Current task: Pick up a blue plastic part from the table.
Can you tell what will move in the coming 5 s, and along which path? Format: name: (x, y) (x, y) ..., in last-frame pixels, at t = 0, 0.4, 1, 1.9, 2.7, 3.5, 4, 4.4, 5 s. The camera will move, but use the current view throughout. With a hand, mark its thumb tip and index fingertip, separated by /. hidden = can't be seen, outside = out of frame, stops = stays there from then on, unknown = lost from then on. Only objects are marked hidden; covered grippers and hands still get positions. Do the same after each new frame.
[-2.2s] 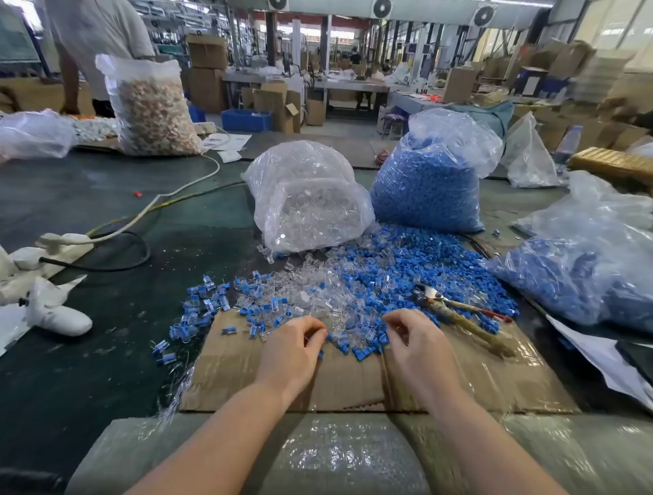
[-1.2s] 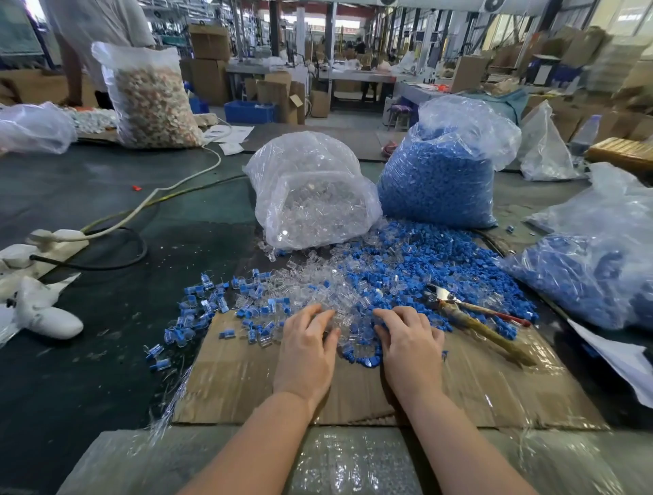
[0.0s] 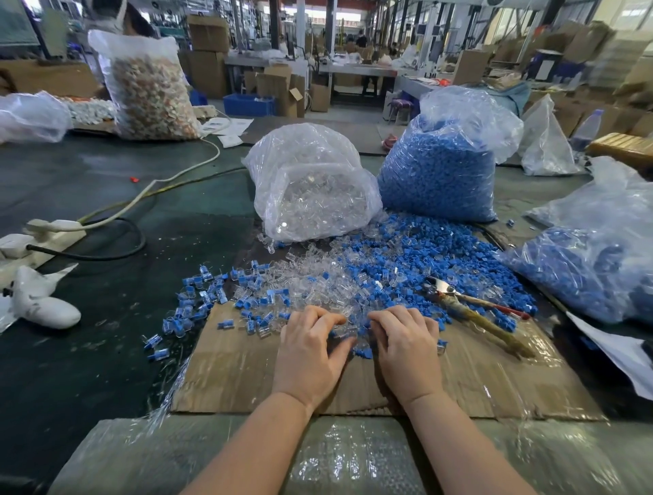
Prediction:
left hand: (354, 334)/(346, 314) (350, 341)/(348, 315) (359, 335)/(358, 312) (351, 324)/(348, 306) (355, 328)/(352, 307) (345, 325)/(342, 309) (331, 316)/(329, 307) (344, 322)/(343, 309) (349, 328)/(347, 306)
right hand: (373, 322)/(370, 323) (376, 331)/(371, 320) (384, 335)/(373, 324) (363, 335)/(368, 341) (373, 331)/(379, 334) (373, 334)/(378, 336) (374, 323)/(376, 329) (369, 317)/(372, 322) (364, 322)/(366, 326)

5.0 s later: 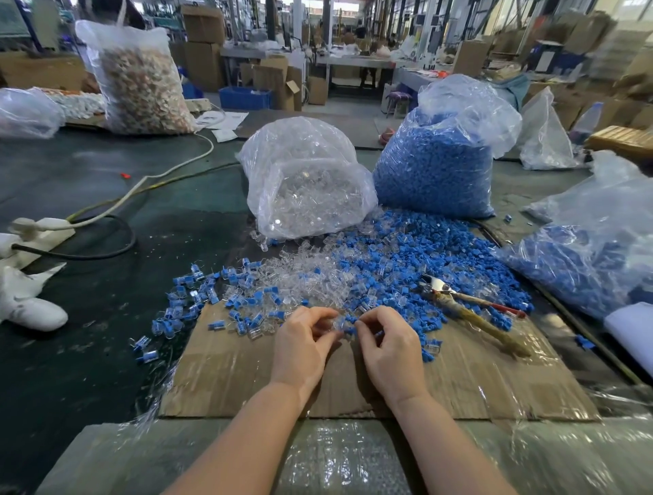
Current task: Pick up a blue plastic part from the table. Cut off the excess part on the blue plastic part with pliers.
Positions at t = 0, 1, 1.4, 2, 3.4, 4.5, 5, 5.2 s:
pliers with yellow and red handles: (465, 309) (465, 309) (465, 309) (465, 309) (468, 313) (372, 352) stops
small blue plastic part: hidden (341, 323) (342, 322) (340, 325) (341, 320) (330, 311) stops
left hand: (342, 329)/(340, 306) (336, 332)/(334, 315) (338, 331)/(342, 324) (332, 327)/(341, 317) (336, 321)/(340, 314) (326, 313)/(328, 308) stops
right hand: (357, 322)/(359, 326) (345, 326)/(350, 332) (343, 321)/(350, 328) (338, 327)/(330, 315) (456, 315)/(481, 307) (363, 361)/(370, 369) (376, 374)/(373, 366) (377, 373)/(371, 367)

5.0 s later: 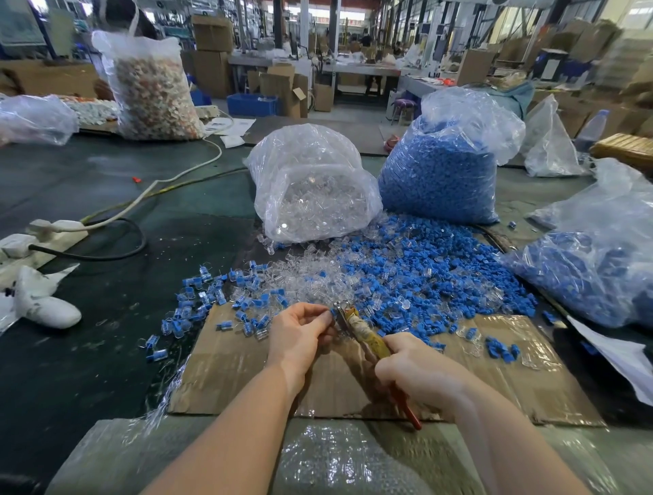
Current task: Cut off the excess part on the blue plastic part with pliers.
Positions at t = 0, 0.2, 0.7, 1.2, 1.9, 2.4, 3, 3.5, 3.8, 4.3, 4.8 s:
pliers with yellow and red handles: (377, 352) (375, 353) (376, 353) (373, 354) (373, 356) (373, 354) (371, 357) (401, 320) (414, 319) (422, 319) (422, 319)
left hand: (328, 315)/(332, 311) (328, 315)/(331, 312) (328, 316)/(330, 314) (326, 318)/(329, 315) (324, 317)/(325, 316) (325, 317)/(327, 316) (327, 319)/(330, 317) (322, 319)/(329, 311) (320, 315)/(327, 301) (262, 302)/(265, 298) (262, 315)/(271, 288)
right hand: (380, 375)/(377, 367) (380, 374)/(375, 368) (386, 375)/(379, 368) (382, 360)/(368, 365) (383, 369)/(366, 365) (384, 376)/(369, 369) (383, 357)/(364, 340) (383, 338)/(401, 307) (389, 316)/(423, 288) (364, 329)/(368, 325) (353, 325)/(353, 323)

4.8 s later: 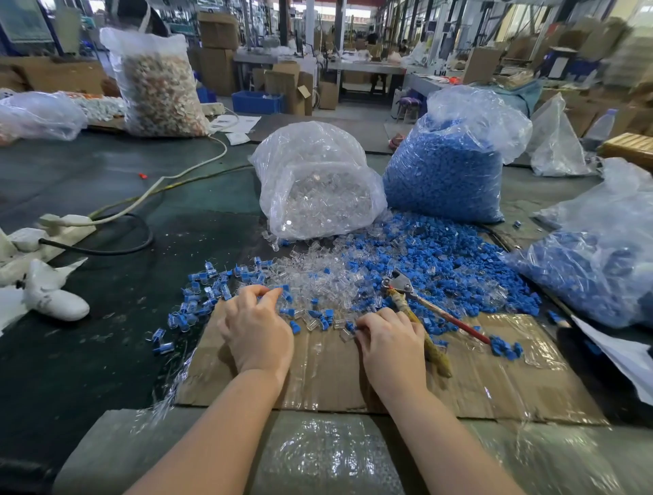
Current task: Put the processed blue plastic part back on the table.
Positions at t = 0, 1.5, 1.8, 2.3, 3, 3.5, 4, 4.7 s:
left hand: (267, 310)/(276, 284) (338, 326)/(344, 318) (342, 325)/(343, 322) (342, 328)/(344, 322) (335, 324)/(340, 316) (339, 328)/(345, 323) (339, 327)/(346, 328) (344, 334)/(349, 335)
right hand: (357, 322)/(357, 320) (366, 327)/(363, 326) (353, 334)/(344, 317) (350, 338)/(344, 327) (358, 335)/(355, 337) (360, 333)/(360, 333) (356, 328)/(353, 328) (348, 333)/(352, 337)

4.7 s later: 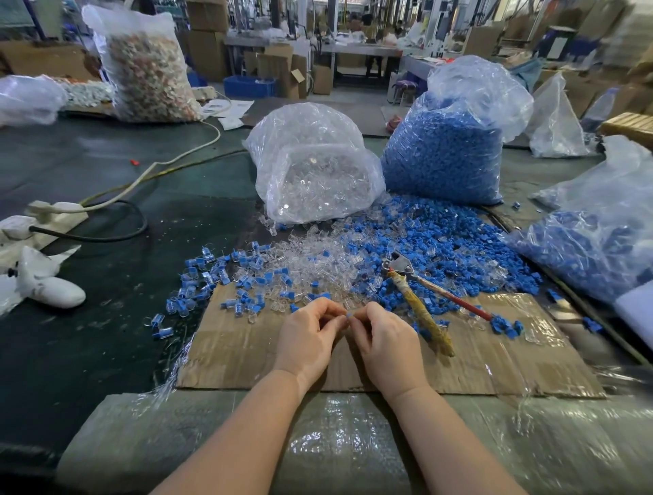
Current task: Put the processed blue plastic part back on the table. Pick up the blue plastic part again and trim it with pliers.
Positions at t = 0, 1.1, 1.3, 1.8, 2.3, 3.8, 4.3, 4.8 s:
pliers with yellow and red handles: (426, 298) (426, 298) (417, 291) (413, 294) (370, 305) (375, 311) stops
small blue plastic part: (347, 315) (344, 311) (342, 308) (336, 293) (327, 276) stops
left hand: (345, 316)/(351, 316) (340, 309)/(344, 307) (338, 305)/(341, 302) (331, 294)/(334, 290) (321, 274)/(324, 274) stops
right hand: (349, 314)/(353, 318) (362, 307)/(367, 299) (397, 288)/(438, 267) (399, 288)/(424, 287) (359, 308)/(373, 328) (378, 336)/(374, 333) (386, 352)/(372, 336) (385, 351)/(371, 337)

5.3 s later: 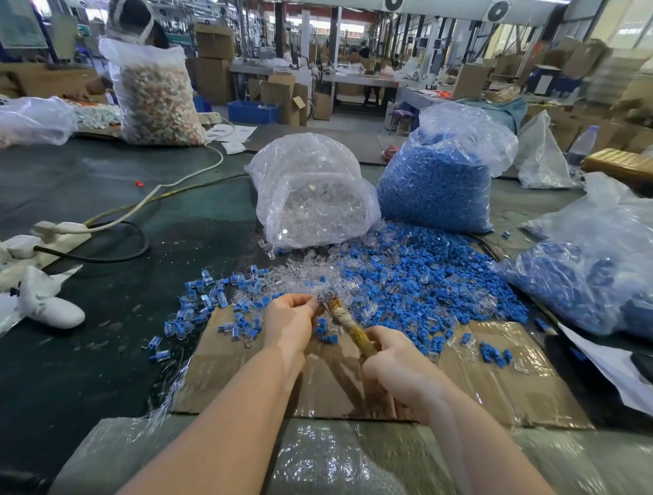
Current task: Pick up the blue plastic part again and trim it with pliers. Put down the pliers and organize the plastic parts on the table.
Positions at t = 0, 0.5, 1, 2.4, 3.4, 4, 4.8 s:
pliers with yellow and red handles: (363, 343) (402, 320) (418, 326) (431, 332) stops
left hand: (311, 299)/(317, 297) (280, 296)/(287, 291) (271, 307)/(268, 292) (323, 334)/(325, 326) (326, 327)/(330, 320) (322, 329)/(328, 327) (324, 334)/(330, 332)
right hand: (367, 378)/(354, 356) (388, 335)/(409, 307) (400, 321)/(435, 302) (346, 331)/(343, 327) (345, 336)/(339, 328) (335, 332)/(339, 337) (330, 338)/(335, 343)

